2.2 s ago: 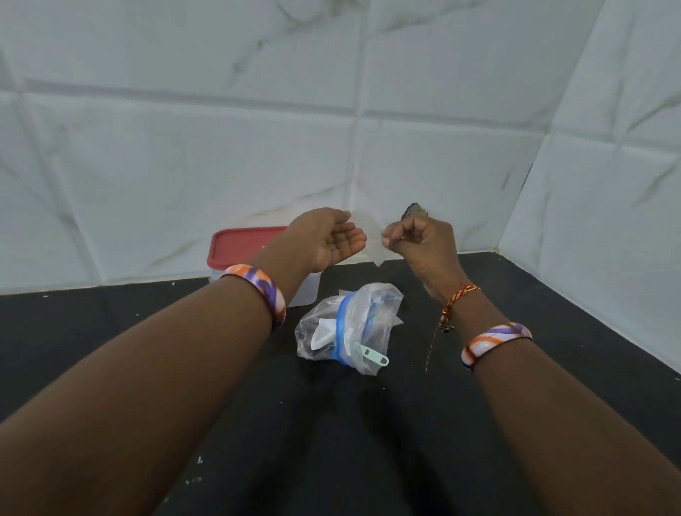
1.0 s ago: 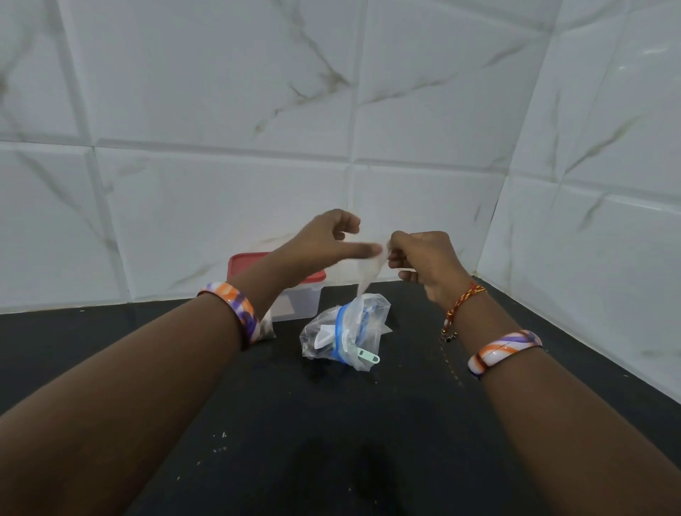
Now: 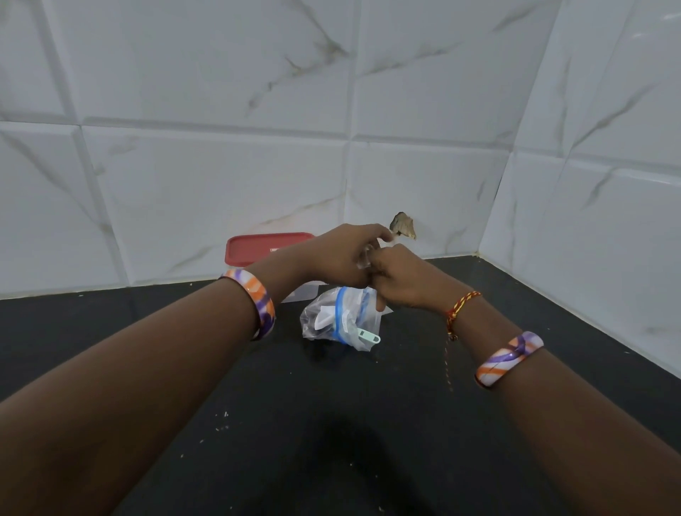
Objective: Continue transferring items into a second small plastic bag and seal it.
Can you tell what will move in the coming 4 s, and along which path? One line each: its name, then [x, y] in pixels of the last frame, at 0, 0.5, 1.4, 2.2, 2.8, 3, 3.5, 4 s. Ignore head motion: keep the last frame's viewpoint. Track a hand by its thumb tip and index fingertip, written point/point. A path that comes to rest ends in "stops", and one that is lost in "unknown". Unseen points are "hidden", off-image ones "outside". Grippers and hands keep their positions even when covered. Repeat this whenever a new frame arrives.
small clear zip bag: [369, 255] [357, 276] [304, 293] [315, 288] [303, 322] [300, 327] [294, 322] [308, 316]
mint green measuring spoon: [367, 336] [367, 336] [345, 315] [350, 318] [362, 338] [352, 328] [312, 313] [358, 324]
left hand: [372, 281]/[390, 237] [365, 293]/[347, 258] [317, 302]/[297, 287] [340, 303]/[310, 276] [329, 350]/[305, 306] [323, 357]/[298, 306] [327, 341]/[299, 301] [326, 328]/[295, 305]
right hand: [373, 273]/[365, 280] [388, 289]/[372, 281] [350, 314]/[352, 307] [367, 326]/[360, 319] [378, 345]/[375, 342] [374, 334]/[371, 331] [339, 329]/[329, 318] [381, 320]/[376, 315]

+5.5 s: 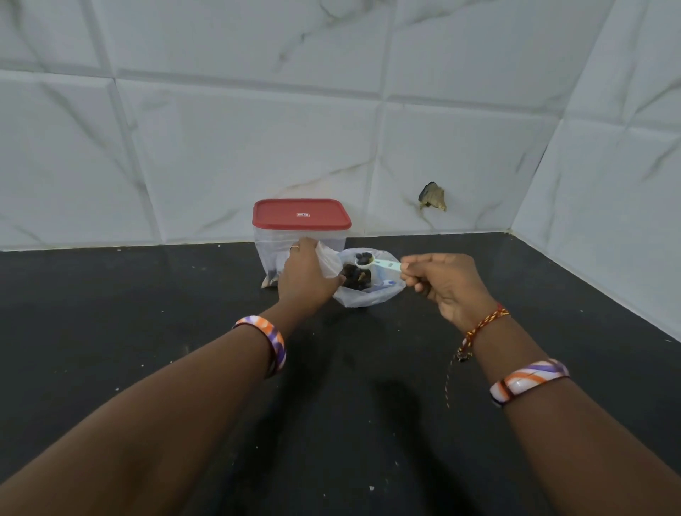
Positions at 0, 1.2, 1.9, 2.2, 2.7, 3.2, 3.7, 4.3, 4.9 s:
small clear zip bag: [328, 262] [332, 257] [378, 227] [345, 231] [339, 252] [340, 241] [328, 298] [330, 324] [323, 332]
mint green measuring spoon: [381, 263] [377, 277] [377, 279] [379, 271] [389, 257] [357, 232] [394, 286] [369, 284] [368, 293]
large plastic bag with blue zip: [367, 278] [367, 278] [379, 269] [371, 270] [372, 281] stops
left hand: [345, 275]/[318, 244] [342, 265]/[322, 248] [384, 245]/[368, 215] [364, 248]/[335, 216] [360, 280]/[333, 240] [369, 269]/[340, 234] [344, 279]/[324, 270] [330, 306]/[332, 299] [316, 312]/[318, 310]
right hand: [402, 268]/[398, 263] [387, 286]/[386, 284] [392, 285]/[387, 279] [396, 280]/[392, 275] [411, 265]/[412, 260] [386, 233]/[375, 228] [415, 299]/[413, 294] [384, 291]/[393, 286] [334, 347]/[343, 330]

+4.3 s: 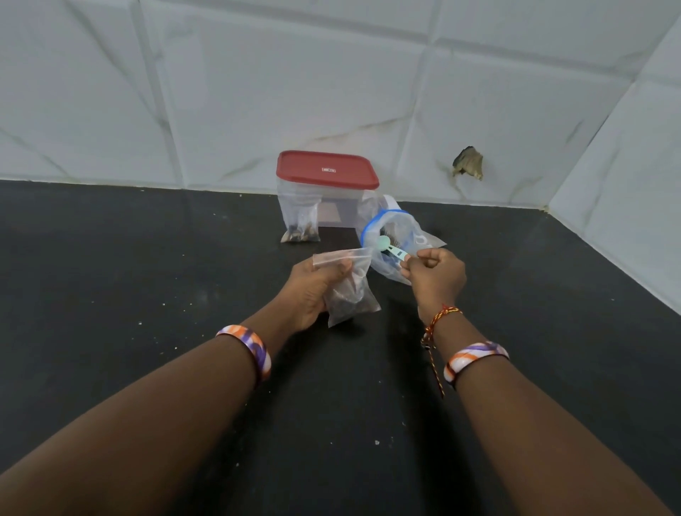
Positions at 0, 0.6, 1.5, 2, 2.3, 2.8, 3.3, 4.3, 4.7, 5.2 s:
small clear zip bag: [348, 285] [340, 294] [346, 316] [344, 302] [358, 316] [364, 316] [366, 316] [362, 316] stops
left hand: [350, 266]/[352, 260] [335, 272]/[337, 269] [344, 286]/[345, 280] [331, 275]/[335, 273] [346, 285]/[351, 283] [350, 289]/[350, 276] [350, 288]/[355, 284] [346, 284]/[359, 288] [352, 287]/[358, 288] [346, 284]/[361, 290]
right hand: [406, 257]/[416, 253] [351, 307]/[361, 292] [356, 294]/[357, 286] [341, 306]/[346, 299] [364, 290]/[362, 287] [368, 290]/[370, 286] [372, 289]/[371, 284] [374, 288]/[369, 284] stops

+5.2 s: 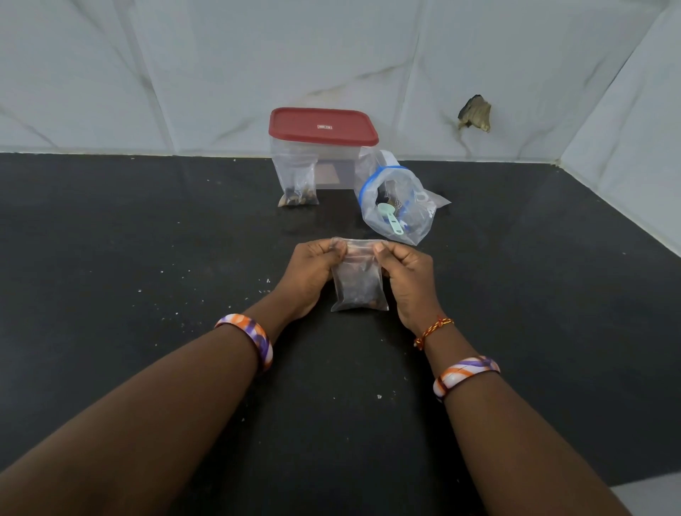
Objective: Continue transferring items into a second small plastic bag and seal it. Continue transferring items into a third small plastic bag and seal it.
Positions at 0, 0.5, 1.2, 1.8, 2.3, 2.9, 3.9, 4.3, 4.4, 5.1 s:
small clear zip bag: [360, 276] [327, 226] [286, 165] stops
small clear zip bag: hidden hidden hidden hidden hidden [435, 117] [413, 127] [431, 105] [436, 115] [408, 123]
left hand: [345, 246]/[361, 250] [314, 205]/[328, 208] [289, 204]/[302, 193] [436, 230]/[454, 230] [459, 179]/[457, 156] [408, 92]/[413, 109] [411, 114]/[408, 123] [453, 133]/[435, 84] [458, 162]/[440, 87] [400, 157]/[418, 145]
right hand: [376, 248]/[367, 247] [332, 260]/[346, 223] [331, 211]/[320, 201] [451, 241]/[445, 245] [436, 203]/[433, 205] [464, 145]/[463, 134] [433, 109]/[432, 129] [455, 104]/[450, 118] [450, 101]/[445, 114] [412, 125]/[406, 128]

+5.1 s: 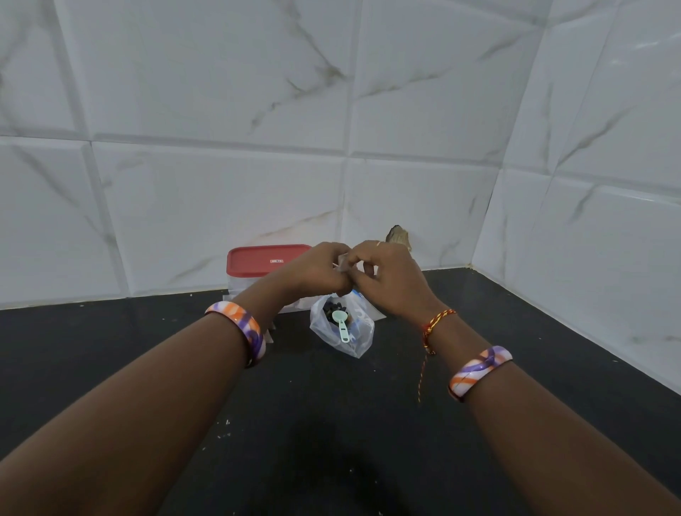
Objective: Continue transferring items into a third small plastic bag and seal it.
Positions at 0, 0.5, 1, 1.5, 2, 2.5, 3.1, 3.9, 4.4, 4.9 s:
small clear zip bag: [344, 264] [350, 281] [343, 288] [310, 310] [341, 268] [342, 272] [329, 310] [335, 299] [305, 304] [385, 281]
mint green measuring spoon: [342, 323] [342, 323] [342, 323] [340, 322] [347, 326] [356, 330] [384, 329] [360, 284] [351, 323] [362, 324]
large plastic bag with blue zip: [343, 322] [343, 322] [343, 322] [343, 322] [353, 308] [354, 319] [357, 326] [357, 326] [357, 326] [369, 319]
left hand: [342, 290]/[354, 279] [348, 303]/[362, 268] [341, 299]/[338, 274] [318, 323]/[303, 312] [348, 277]/[339, 261] [362, 290]/[345, 270] [350, 327]/[336, 303] [363, 309]/[337, 294] [315, 312]/[299, 299] [387, 297]/[372, 270]
right hand: [347, 266]/[343, 267] [353, 303]/[343, 303] [363, 293]/[344, 284] [342, 327]/[349, 327] [356, 315]/[355, 322] [360, 321]/[355, 332] [402, 328]/[399, 335] [383, 287]/[378, 292] [373, 322]/[365, 317] [384, 324]/[374, 329]

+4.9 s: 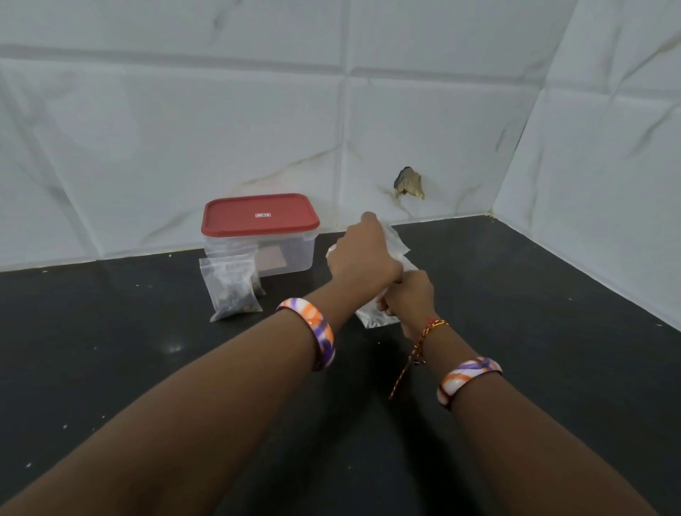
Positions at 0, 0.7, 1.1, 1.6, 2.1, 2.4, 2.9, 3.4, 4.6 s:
small clear zip bag: [393, 239] [322, 278] [333, 282] [328, 270] [303, 266] [381, 224] [314, 236] [308, 261] [291, 291]
mint green measuring spoon: [366, 292] [385, 295] [374, 271] [359, 250] [354, 287] [353, 285] [353, 282] [350, 247] [340, 291]
large plastic bag with blue zip: [372, 289] [359, 292] [359, 292] [359, 292] [359, 292] [362, 284] [341, 284] stops
left hand: [395, 260]/[376, 226] [357, 300]/[317, 267] [361, 303]/[328, 264] [365, 289]/[324, 257] [319, 271]/[305, 258] [392, 247]/[374, 221] [337, 249]/[306, 226] [334, 276]/[298, 248] [323, 276]/[310, 264]
right hand: [390, 290]/[379, 297] [410, 300]/[404, 301] [405, 274]/[396, 274] [399, 244]/[383, 242] [369, 285]/[366, 288] [374, 289]/[362, 298] [376, 284]/[368, 287] [381, 250]/[372, 251] [358, 298]/[357, 296]

